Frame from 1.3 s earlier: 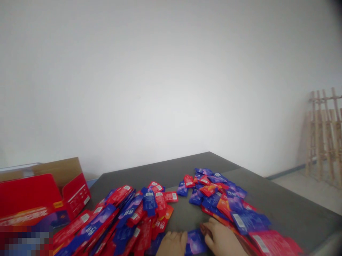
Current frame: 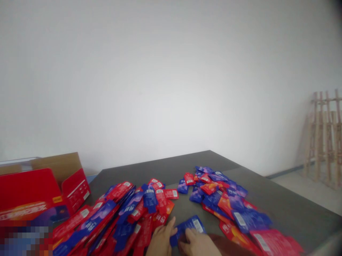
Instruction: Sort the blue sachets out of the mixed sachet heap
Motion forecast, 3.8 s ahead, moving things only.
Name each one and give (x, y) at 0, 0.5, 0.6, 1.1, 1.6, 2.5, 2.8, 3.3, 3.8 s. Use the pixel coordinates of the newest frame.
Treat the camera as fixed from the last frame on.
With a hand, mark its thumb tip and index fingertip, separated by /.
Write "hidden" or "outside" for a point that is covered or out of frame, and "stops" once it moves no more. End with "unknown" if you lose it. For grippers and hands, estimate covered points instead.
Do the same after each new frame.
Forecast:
blue sachet: (186, 229) (185, 228) (188, 225) (186, 230) (180, 234) (178, 233) (179, 233) (182, 226) (183, 232)
left hand: (164, 250)/(177, 218) (165, 242)/(172, 216) (166, 244)/(172, 217) (169, 244)/(175, 216) (172, 247)/(173, 217) (172, 251)/(173, 214) stops
right hand: (186, 251)/(183, 250) (190, 249)/(185, 246) (180, 248)/(174, 244) (204, 229)/(196, 224) (191, 228)/(188, 228) (188, 233)/(184, 231) (191, 230)/(187, 229) (185, 244)/(177, 238) (200, 237)/(189, 223)

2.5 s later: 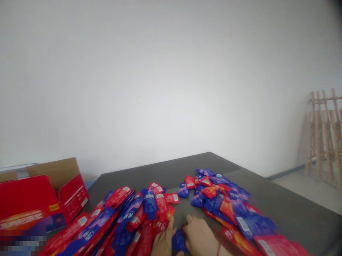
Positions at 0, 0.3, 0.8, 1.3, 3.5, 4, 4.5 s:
blue sachet: (180, 240) (181, 240) (184, 232) (185, 238) hidden (186, 246) (187, 240)
left hand: outside/(174, 219) outside/(173, 219) outside/(175, 220) outside/(174, 220) (186, 237)/(192, 239) unknown
right hand: (190, 240)/(186, 237) (193, 237)/(189, 236) (188, 252)/(178, 245) (203, 244)/(191, 229) (206, 237)/(195, 232) (204, 251)/(193, 246) outside

